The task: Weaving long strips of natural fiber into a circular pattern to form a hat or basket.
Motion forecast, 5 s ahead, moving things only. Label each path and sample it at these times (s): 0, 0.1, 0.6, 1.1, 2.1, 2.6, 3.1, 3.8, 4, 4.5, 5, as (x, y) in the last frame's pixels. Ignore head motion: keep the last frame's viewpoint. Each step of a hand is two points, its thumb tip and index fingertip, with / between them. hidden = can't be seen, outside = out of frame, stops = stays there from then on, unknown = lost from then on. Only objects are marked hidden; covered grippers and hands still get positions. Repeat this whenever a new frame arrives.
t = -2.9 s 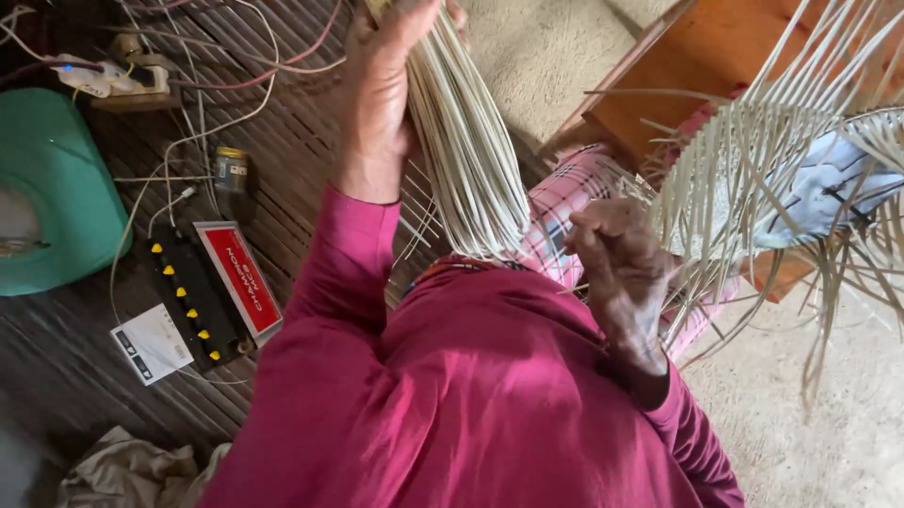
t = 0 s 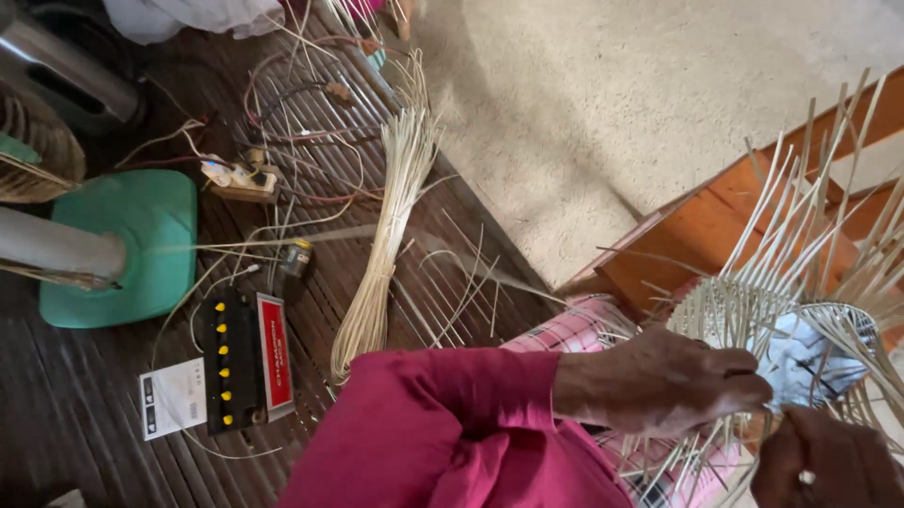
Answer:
long single fiber strip: (494, 275) (503, 304) (409, 293) (435, 294) (734, 259) (701, 261) (740, 300) (838, 397) outside (766, 281) (707, 267)
left hand: (722, 393)/(746, 391) (713, 394)/(731, 391) (741, 402)/(740, 425) (721, 403)/(735, 416) (509, 148)/(519, 147) (475, 132)/(476, 133) (453, 106)/(461, 105) outside/(862, 401) (833, 368)/(830, 378) (697, 256)/(686, 267) (638, 248)/(634, 238)
right hand: (799, 428)/(790, 417) (790, 431)/(780, 431) (780, 438)/(775, 395) unknown

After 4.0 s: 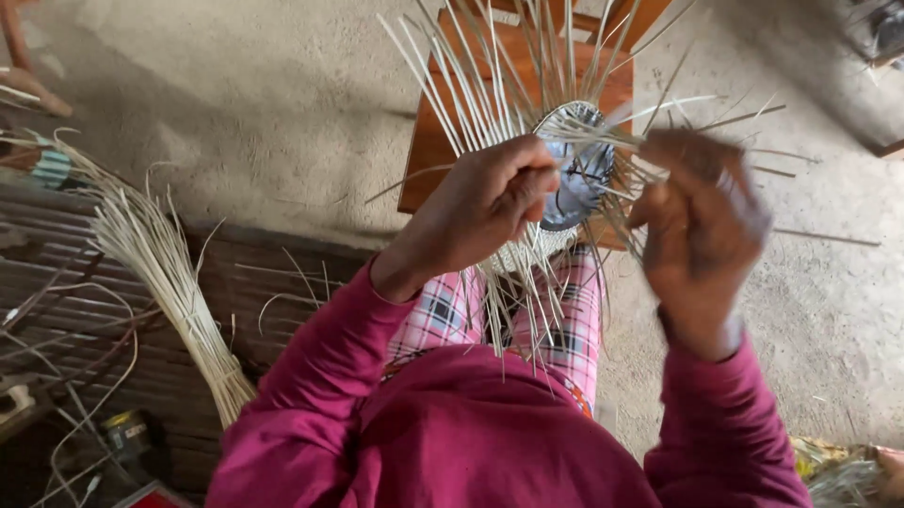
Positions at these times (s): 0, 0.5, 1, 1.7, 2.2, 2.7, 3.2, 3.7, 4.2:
long single fiber strip: (600, 145) (484, 145) (466, 157) (480, 151) (500, 148) hidden hidden hidden hidden
partly woven fiber hat on a dark mold: (548, 190) (548, 190) (548, 190) (516, 188) stops
left hand: (547, 182)/(552, 190) (418, 171)/(418, 186) (414, 183)/(404, 179) (449, 174)/(446, 185) (454, 177)/(441, 193) (452, 180)/(449, 182) (444, 160)/(450, 160) (452, 168)/(455, 177) (453, 165)/(456, 177)
right hand: (649, 169)/(641, 154) (542, 126)/(554, 135) (514, 134)/(517, 140) (515, 135)/(515, 143) (617, 117)/(616, 77) (459, 156)/(461, 164) (457, 138)/(466, 144) (459, 181)/(462, 173) (460, 139)/(463, 153)

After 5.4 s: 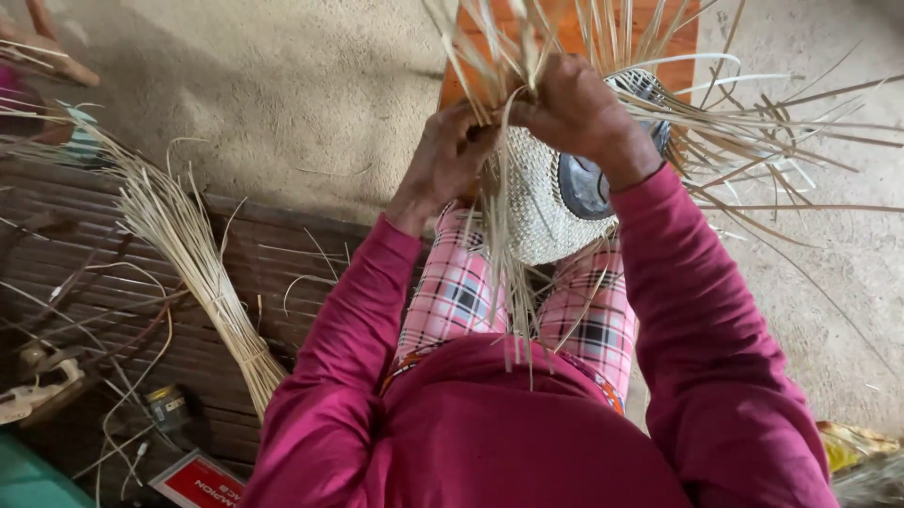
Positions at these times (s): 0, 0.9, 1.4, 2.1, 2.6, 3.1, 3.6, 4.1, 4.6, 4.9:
left hand: (503, 130)/(513, 123) (512, 138)/(513, 118) (514, 125)/(520, 113) (519, 117)/(519, 109) (516, 121)/(513, 126) (521, 119)/(529, 107) (520, 105)/(523, 109) (534, 117)/(536, 108) (531, 109)/(524, 109) (532, 117)/(522, 124)
right hand: (506, 100)/(527, 102) (519, 107)/(530, 113) (508, 100)/(523, 99) (520, 105)/(534, 94) (544, 99)/(537, 102) (519, 94)/(533, 95) (553, 92)/(545, 108) (547, 98)/(541, 109) (542, 97)/(556, 85) (547, 100)/(552, 109)

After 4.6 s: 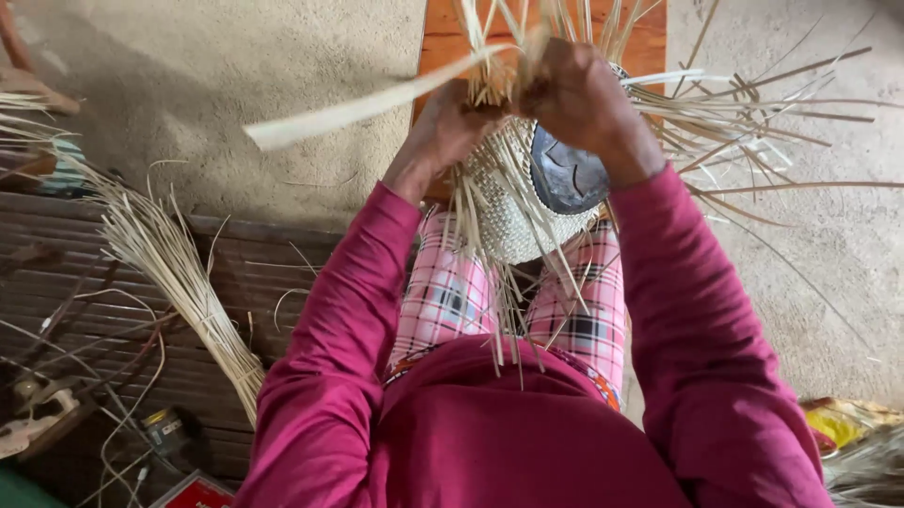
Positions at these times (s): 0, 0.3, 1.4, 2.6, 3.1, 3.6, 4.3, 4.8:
left hand: (507, 111)/(501, 111) (510, 118)/(500, 127) (517, 111)/(517, 121) (529, 110)/(521, 117) (526, 111)/(523, 112) (526, 105)/(517, 100) (534, 91)/(526, 90) (518, 91)/(507, 84)
right hand: (516, 98)/(529, 86) (521, 101)/(526, 110) (534, 90)/(532, 102) (535, 88)/(538, 100) (548, 61)/(544, 80) (580, 90)/(569, 105) (537, 117)/(544, 133) (535, 161)/(526, 158)

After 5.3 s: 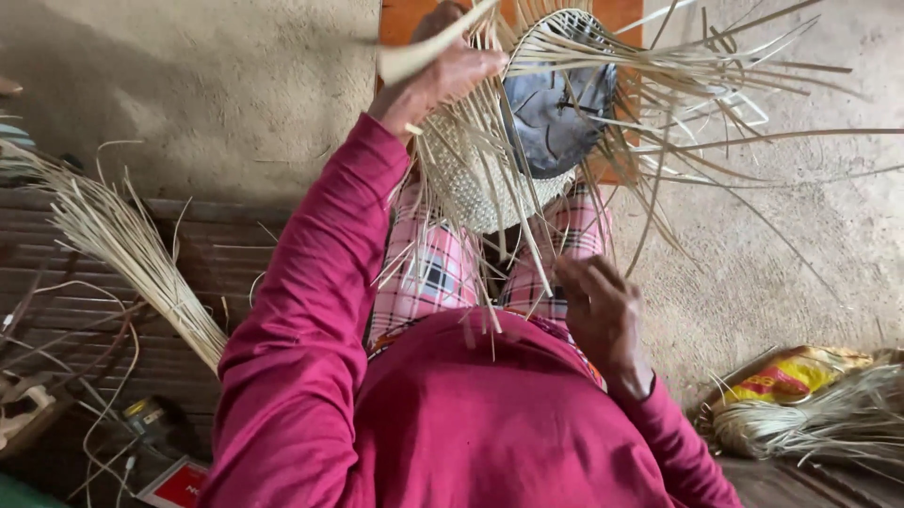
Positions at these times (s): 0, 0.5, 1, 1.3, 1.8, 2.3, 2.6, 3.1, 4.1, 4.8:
partly woven fiber hat on a dark mold: (514, 124) (511, 128) (512, 135) (514, 131) (513, 134) (513, 130) (501, 141) (505, 144) (512, 144) (517, 139)
left hand: (499, 53)/(484, 26) (499, 61)/(484, 32) (497, 72)/(475, 40) (495, 73)/(474, 50) (483, 46)/(454, 68) (453, 55)/(427, 85) (395, 87)/(379, 130) (379, 141)/(382, 155) (420, 121)/(409, 134) (429, 124)/(425, 136)
right hand: (563, 263)/(555, 257) (573, 323)/(567, 318) (576, 324)/(573, 335) (603, 272)/(607, 288) (459, 186)/(453, 194) (448, 185)/(442, 195) (475, 109)/(463, 110) (462, 90)/(463, 90) (450, 86)/(462, 98) (508, 89)/(534, 93)

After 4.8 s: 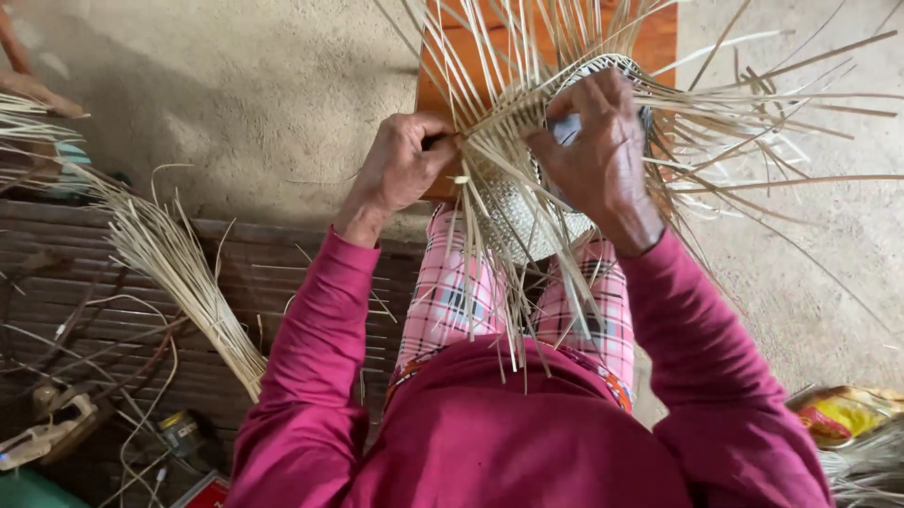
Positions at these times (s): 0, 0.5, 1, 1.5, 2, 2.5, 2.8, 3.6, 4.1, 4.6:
left hand: (464, 146)/(459, 157) (460, 143)/(455, 161) (456, 148)/(446, 162) (462, 144)/(468, 138) (467, 142)/(456, 160) (471, 128)/(468, 148) (464, 139)/(475, 132) (463, 125)/(476, 126) (475, 126)/(478, 125) (480, 114)/(481, 131)
right hand: (541, 115)/(567, 119) (523, 137)/(555, 124) (516, 118)/(515, 115) (462, 124)/(471, 113) (466, 125)/(469, 126) (507, 151)/(476, 128) (466, 108)/(489, 95) (475, 115)/(482, 112) (476, 108)/(487, 96) (493, 129)/(494, 131)

